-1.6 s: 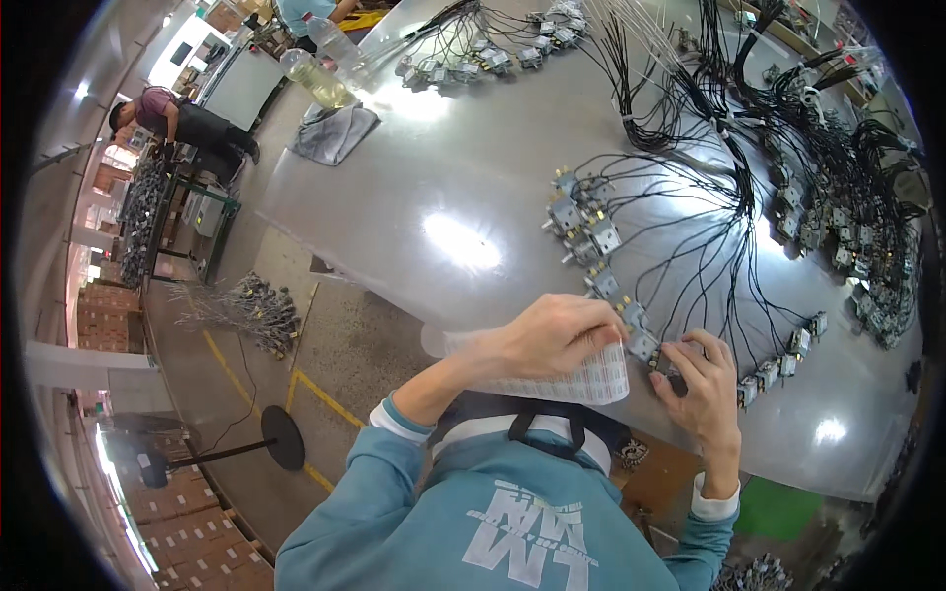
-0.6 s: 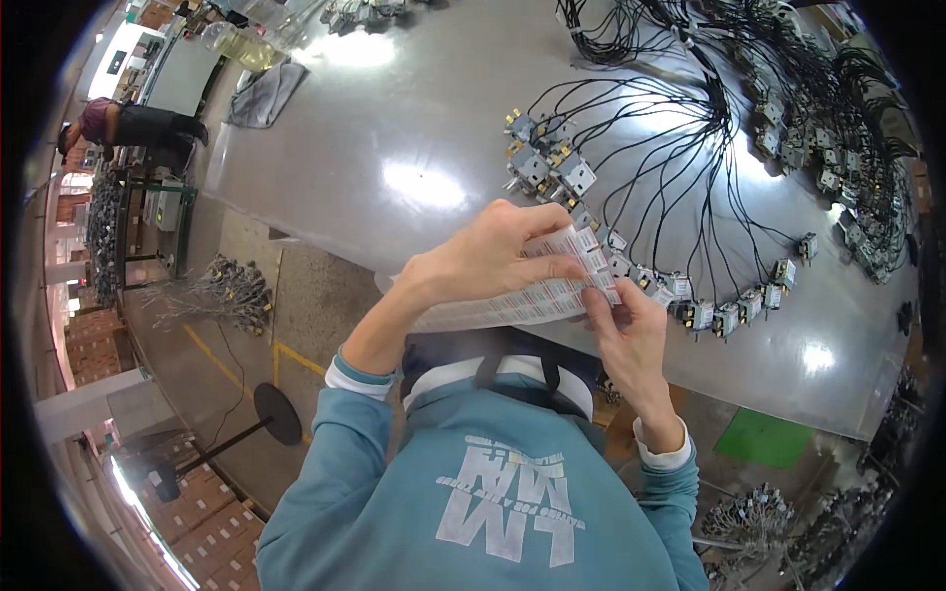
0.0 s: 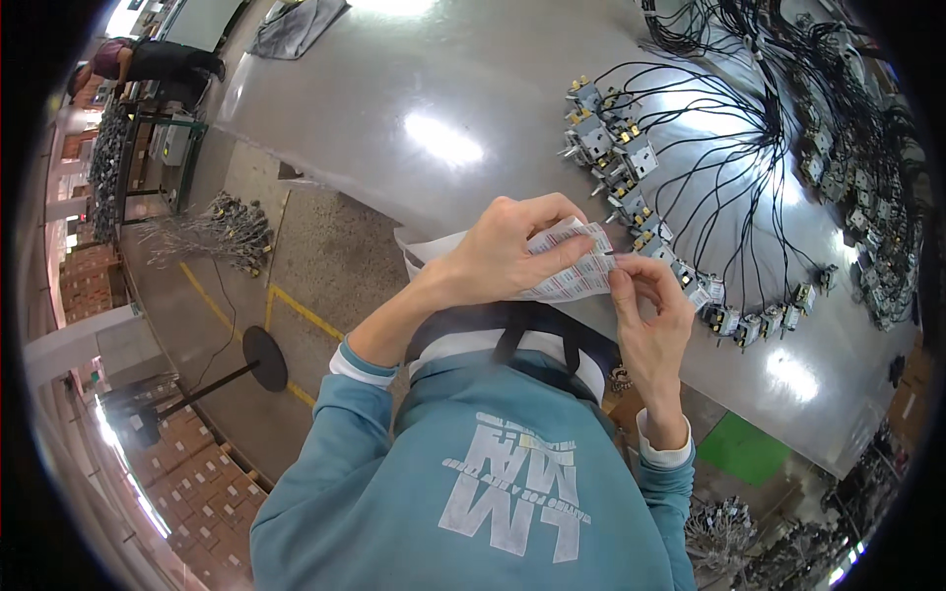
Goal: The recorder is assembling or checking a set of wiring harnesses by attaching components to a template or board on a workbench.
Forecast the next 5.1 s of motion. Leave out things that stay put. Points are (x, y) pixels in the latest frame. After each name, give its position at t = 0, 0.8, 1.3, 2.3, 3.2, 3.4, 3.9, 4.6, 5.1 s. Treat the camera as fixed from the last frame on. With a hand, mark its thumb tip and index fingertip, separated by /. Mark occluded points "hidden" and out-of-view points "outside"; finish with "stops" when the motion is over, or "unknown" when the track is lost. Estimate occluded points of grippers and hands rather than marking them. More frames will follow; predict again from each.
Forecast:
white sheet of printed labels: (540, 273) (554, 271) (565, 283) (468, 272) stops
small white label: hidden (696, 199) (734, 195) (764, 234) (735, 245) (800, 252) (769, 238) (823, 290) hidden
small white label: hidden (647, 212) (679, 200) (701, 231) (696, 223) (704, 224) (725, 226) (756, 229) (734, 251)
small white label: hidden hidden (635, 241) (658, 263) (652, 252) (651, 255) (646, 258) hidden hidden
left hand: (585, 249)/(581, 229) (591, 221)/(598, 210) (620, 243)/(606, 238) (602, 301)/(591, 286) (616, 306)/(611, 275) (618, 306)/(616, 271) (602, 316)/(591, 298) (598, 311)/(587, 294) (606, 280)/(604, 261)
right hand: (611, 273)/(617, 263) (637, 240)/(702, 197) (650, 245)/(731, 199) (669, 266)/(758, 236) (667, 264)/(737, 234) (686, 260)/(780, 241) (668, 260)/(757, 226) (712, 297)/(808, 266) (716, 282)/(794, 239)

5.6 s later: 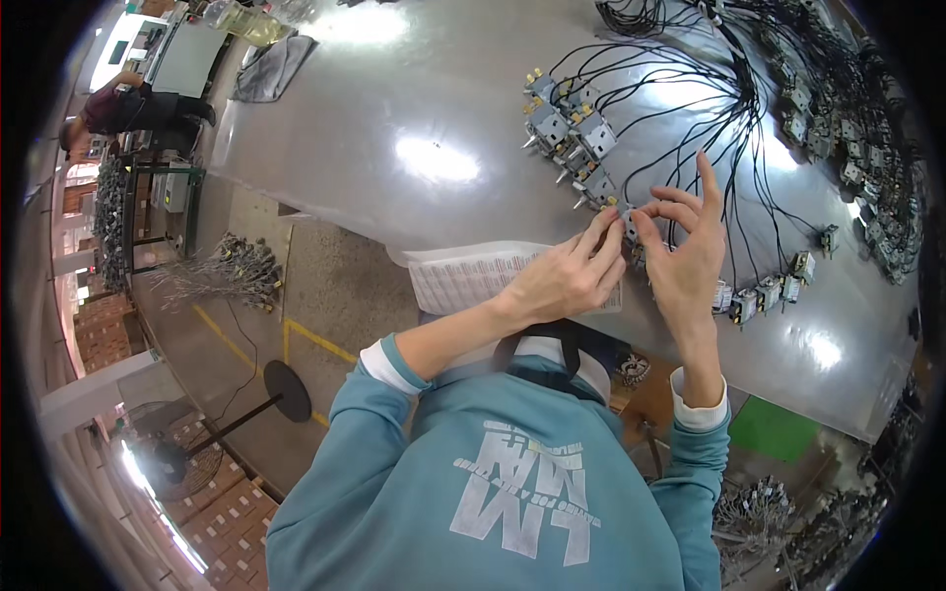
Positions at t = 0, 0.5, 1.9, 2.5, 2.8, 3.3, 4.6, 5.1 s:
metal valve with black wire: hidden hidden hidden (588, 157) (681, 254) (701, 277) stops
small white label: hidden hidden (561, 98) (583, 72) (682, 126) (706, 183) hidden hidden
small white label: (630, 219) (640, 223) hidden hidden hidden (656, 228) stops
left hand: (603, 264)/(604, 245) (616, 273)/(615, 250) (583, 274)/(593, 256) (579, 270)/(596, 250) (586, 262)/(594, 246) (599, 262)/(598, 253) (660, 304)/(676, 270) (656, 304)/(663, 284)
right hand: (642, 215)/(701, 153) (653, 222)/(708, 161) (561, 188)/(577, 104) (560, 181)/(606, 81) (632, 247)/(705, 144) (660, 277)/(724, 202) (727, 277)/(735, 276) (723, 276)/(734, 279)

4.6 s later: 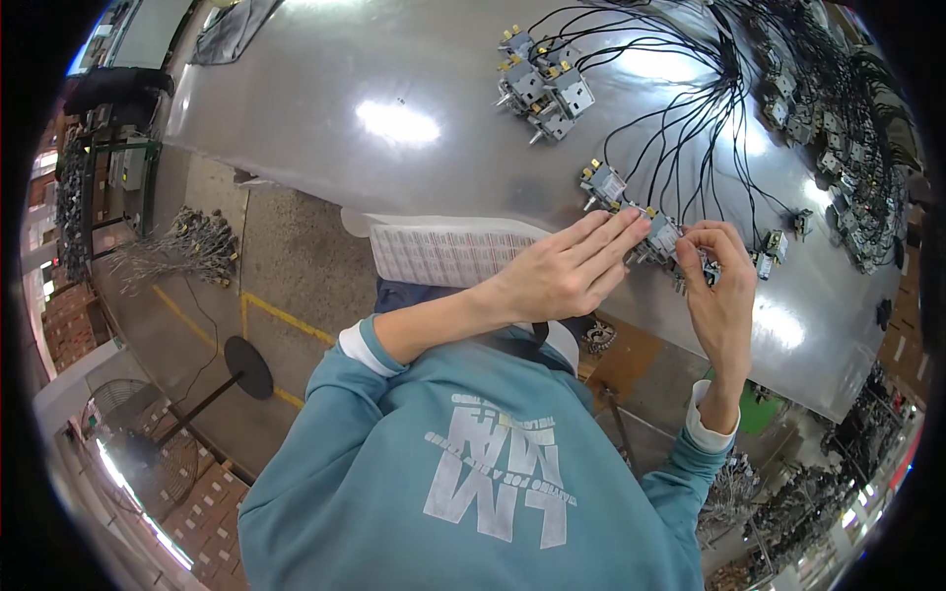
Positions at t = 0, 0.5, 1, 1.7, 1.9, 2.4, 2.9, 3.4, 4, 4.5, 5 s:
metal valve with black wire: (573, 95) (573, 95) (573, 95) (625, 137) (638, 149) (665, 176) (671, 247) (681, 230) (681, 230) (681, 230) (670, 236)
small white label: hidden hidden hidden (568, 18) (563, 17) (622, 86) (670, 163) (703, 235) (690, 230) (683, 228) (675, 237)
left hand: (611, 266)/(628, 232) (606, 266)/(614, 246) (606, 264)/(613, 243) (592, 266)/(604, 246) (591, 266)/(599, 250) (589, 263)/(595, 250) (594, 265)/(615, 241) (597, 257)/(615, 235) (595, 262)/(613, 241) (597, 260)/(604, 247) (594, 261)/(601, 247)
right hand: (682, 242)/(691, 242) (678, 241)/(690, 245) (687, 232)/(716, 250) (557, 115)/(567, 21) (540, 107)/(570, 20) (644, 197)/(726, 112) (650, 258)/(711, 191) (707, 248)/(705, 243) (691, 237)/(695, 232) (682, 241)/(689, 231) (653, 237)/(667, 194)

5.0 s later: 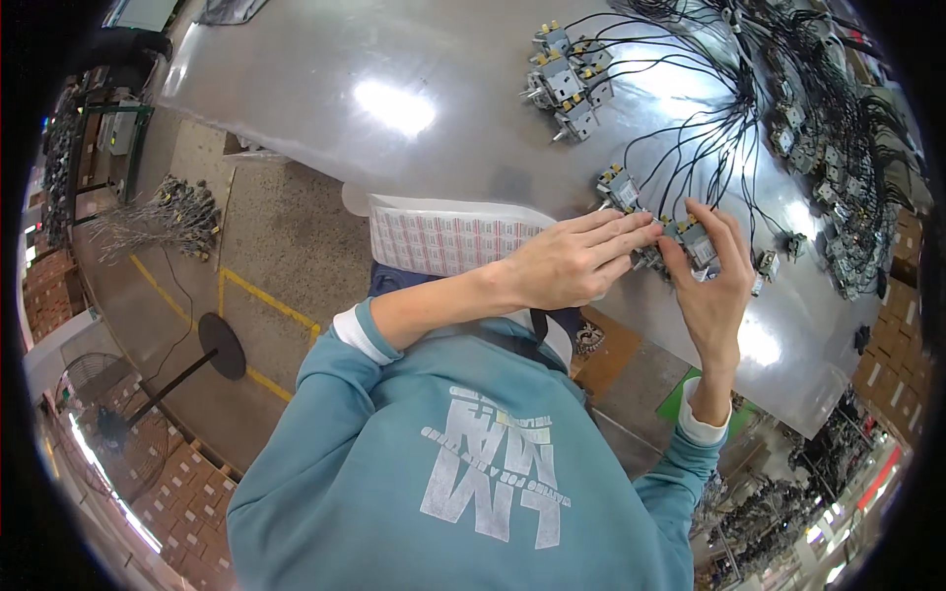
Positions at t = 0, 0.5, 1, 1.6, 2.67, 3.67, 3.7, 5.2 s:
white sheet of printed labels: (455, 239) (455, 239) (463, 231) (486, 235) (506, 213) (505, 240) (505, 244) (485, 256)
metal valve with black wire: (696, 244) (673, 246) (673, 246) (673, 246) hidden hidden hidden hidden
small white label: (699, 245) (677, 246) hidden hidden hidden hidden hidden hidden
small white label: hidden hidden hidden hidden hidden (758, 113) (761, 108) (816, 131)
left hand: (617, 262)/(625, 249) (616, 262)/(626, 249) (596, 248)/(617, 227) (557, 206)/(556, 194) (577, 174)/(576, 165) (569, 192)/(542, 188) (568, 196)/(542, 190) (577, 216)/(554, 208)
right hand: (679, 243)/(697, 204) (762, 299)/(767, 273) (612, 274)/(654, 219) (577, 244)/(593, 229) (613, 216)/(632, 200) (631, 170)/(738, 117) (633, 163)/(743, 112) (675, 217)/(796, 128)

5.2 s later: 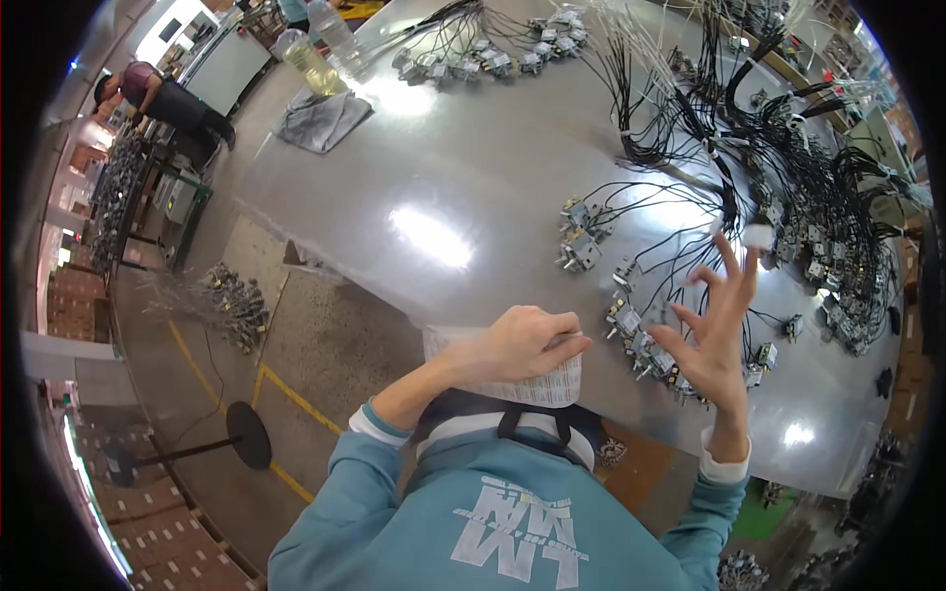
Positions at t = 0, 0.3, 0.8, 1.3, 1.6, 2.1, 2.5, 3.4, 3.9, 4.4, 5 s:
white sheet of printed labels: (517, 378) (539, 397) (502, 372) stops
metal valve with black wire: (625, 276) (625, 276) (625, 276) (625, 276) (625, 276) (625, 276) (625, 276) (614, 276) (680, 258) (710, 372) (678, 337)
small white label: (757, 236) (774, 273) (794, 323) (782, 302) (779, 304) (756, 320) (801, 301) (633, 187) (773, 214) (736, 339) (779, 296)
small white label: hidden hidden (747, 314) (718, 310) (719, 313) hidden hidden hidden hidden hidden (701, 341)
small white label: hidden (705, 337) (709, 354) (687, 356) (686, 355) (684, 353) (687, 356) hidden hidden hidden hidden
left hand: (585, 343)/(569, 339) (613, 373)/(605, 363) (644, 400)/(645, 388) (653, 398)/(652, 382) (653, 400)/(653, 383) (663, 399)/(661, 381) (667, 397)/(660, 377) (643, 422)/(659, 398) (640, 418)/(640, 404) (650, 415)/(656, 404) (659, 373)/(653, 361)
right hand: (656, 334)/(740, 241) (688, 365)/(700, 333) (714, 365)/(788, 325) (702, 353)/(773, 303) (700, 353)/(772, 304) (696, 356)/(749, 315) (707, 346)/(786, 303) (613, 276)/(635, 197) (675, 268)/(751, 216) (695, 365)/(734, 323) (706, 347)/(771, 303)

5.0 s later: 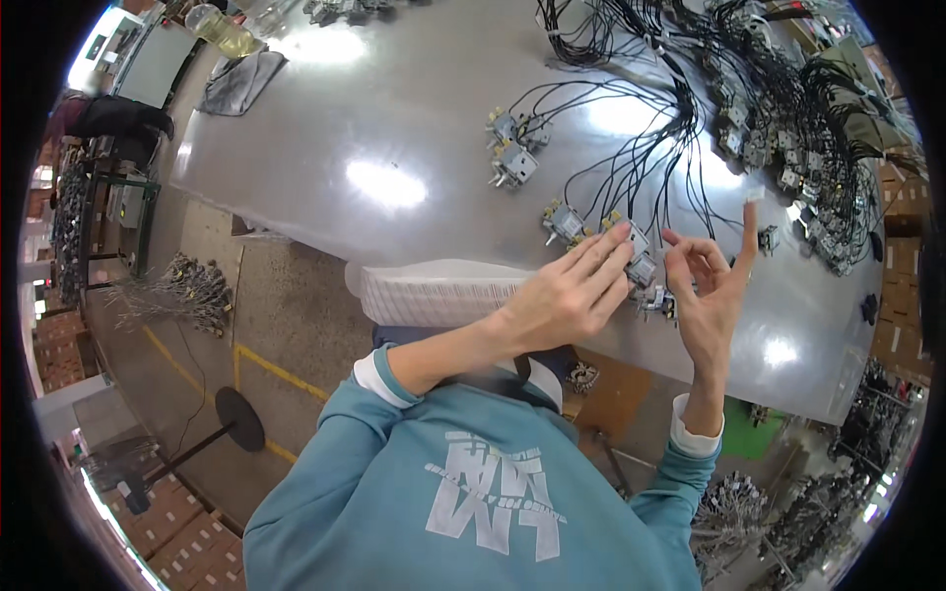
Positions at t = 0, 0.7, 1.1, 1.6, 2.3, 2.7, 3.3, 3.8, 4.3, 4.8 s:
metal valve with black wire: (516, 164) (516, 164) (516, 164) (516, 164) (516, 164) (519, 163) (718, 226) (667, 259) stops
small white label: (754, 194) (724, 178) (713, 177) (638, 135) (519, 90) (483, 68) (767, 172) (719, 221) (678, 258) (672, 257)
small white label: (665, 247) (638, 243) (637, 240) hidden hidden hidden hidden (634, 241) stops
left hand: (619, 286)/(610, 272) (617, 287)/(608, 275) (611, 292)/(610, 274) (615, 300)/(617, 275) (606, 317)/(628, 284) (610, 320)/(628, 287) (623, 308)/(631, 283) (619, 298)/(609, 285) (624, 294)/(619, 274) (625, 296)/(623, 273)
right hand: (671, 253)/(745, 202) (647, 243)/(716, 188) (644, 242)/(709, 187) (668, 234)/(725, 195) (546, 196)/(536, 90) (506, 169)/(497, 75) (703, 239)/(762, 178) (681, 280)/(722, 223) (690, 262)/(697, 262) (684, 260)/(694, 261)

